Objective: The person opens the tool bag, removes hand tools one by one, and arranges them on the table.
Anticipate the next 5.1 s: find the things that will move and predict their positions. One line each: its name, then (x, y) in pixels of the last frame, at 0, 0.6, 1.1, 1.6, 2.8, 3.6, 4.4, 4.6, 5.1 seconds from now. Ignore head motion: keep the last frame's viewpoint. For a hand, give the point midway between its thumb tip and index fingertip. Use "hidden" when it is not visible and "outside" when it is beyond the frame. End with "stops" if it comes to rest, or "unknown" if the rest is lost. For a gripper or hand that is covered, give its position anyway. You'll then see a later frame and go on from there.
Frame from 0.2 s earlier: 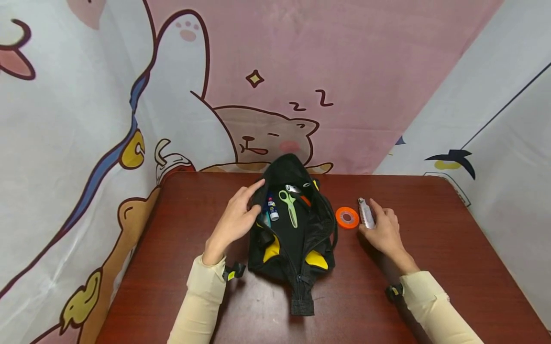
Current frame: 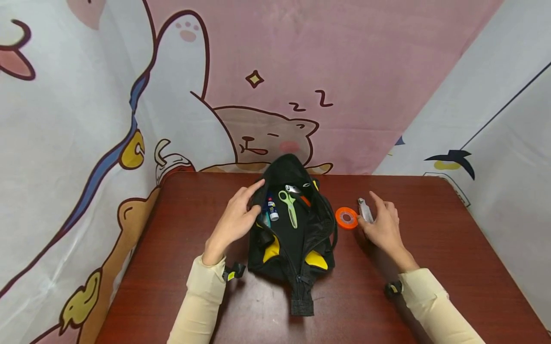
right hand: (371, 205) (339, 177) (294, 176) (282, 185) (277, 198) (275, 199) (274, 202) stops

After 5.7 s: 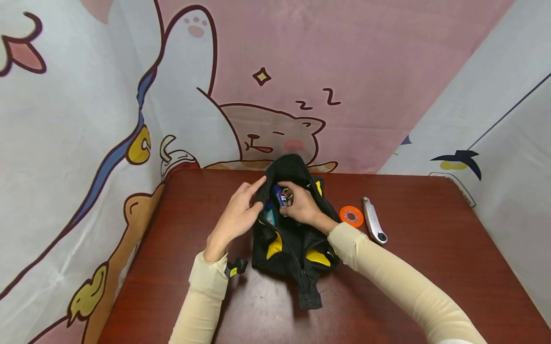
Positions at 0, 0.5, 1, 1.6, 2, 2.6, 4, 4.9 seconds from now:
blue and white glue stick: (281, 198) (283, 193) (286, 189) (305, 180) (325, 178) (351, 181) (389, 203) (383, 214)
right hand: (284, 196) (287, 193) (290, 189) (312, 180) (333, 177) (359, 177) (397, 201) (390, 212)

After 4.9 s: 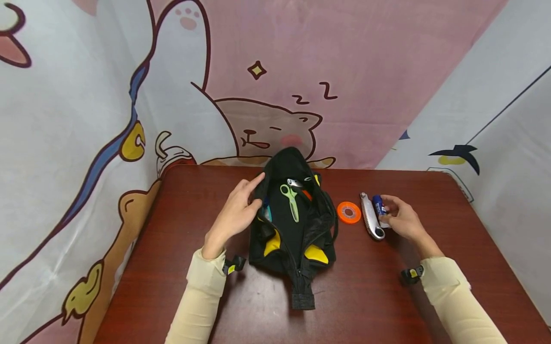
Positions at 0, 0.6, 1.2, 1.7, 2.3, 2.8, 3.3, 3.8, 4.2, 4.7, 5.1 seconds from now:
right hand: (388, 208) (386, 208) (390, 204) (393, 180) (369, 156) (349, 142) (332, 136) (302, 152) (291, 164) (280, 174) (279, 178)

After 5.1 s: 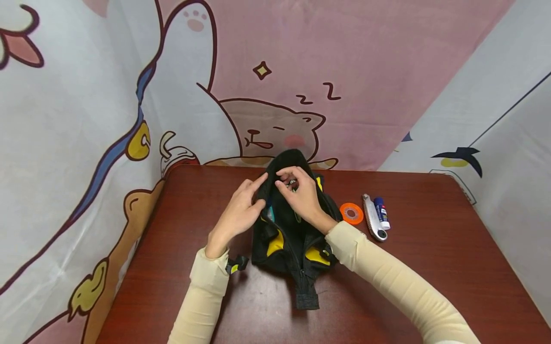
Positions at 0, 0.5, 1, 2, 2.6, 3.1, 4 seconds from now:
right hand: (282, 178) (280, 185) (279, 190) (276, 193) stops

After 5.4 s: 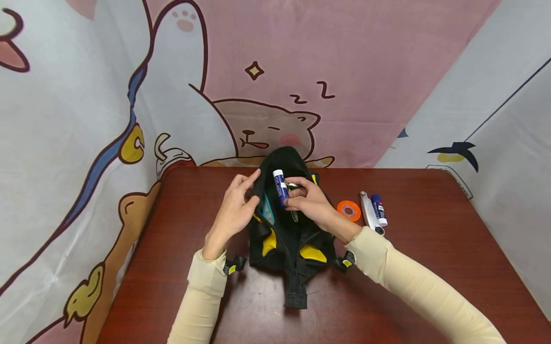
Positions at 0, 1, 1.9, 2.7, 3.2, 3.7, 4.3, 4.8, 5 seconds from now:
blue and white glue stick: (282, 188) (345, 178) (396, 197) (393, 207) (390, 210) stops
right hand: (290, 191) (355, 182) (407, 201) (403, 210) (400, 214) (399, 213) (404, 211) (411, 196) (402, 187)

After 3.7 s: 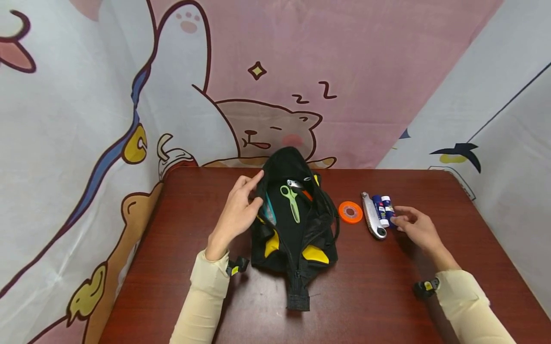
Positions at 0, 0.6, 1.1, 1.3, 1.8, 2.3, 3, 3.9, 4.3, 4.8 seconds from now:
right hand: (401, 214) (406, 212) (414, 197) (404, 188) (365, 174) (325, 168) (286, 170) (276, 191) (276, 194) (273, 199)

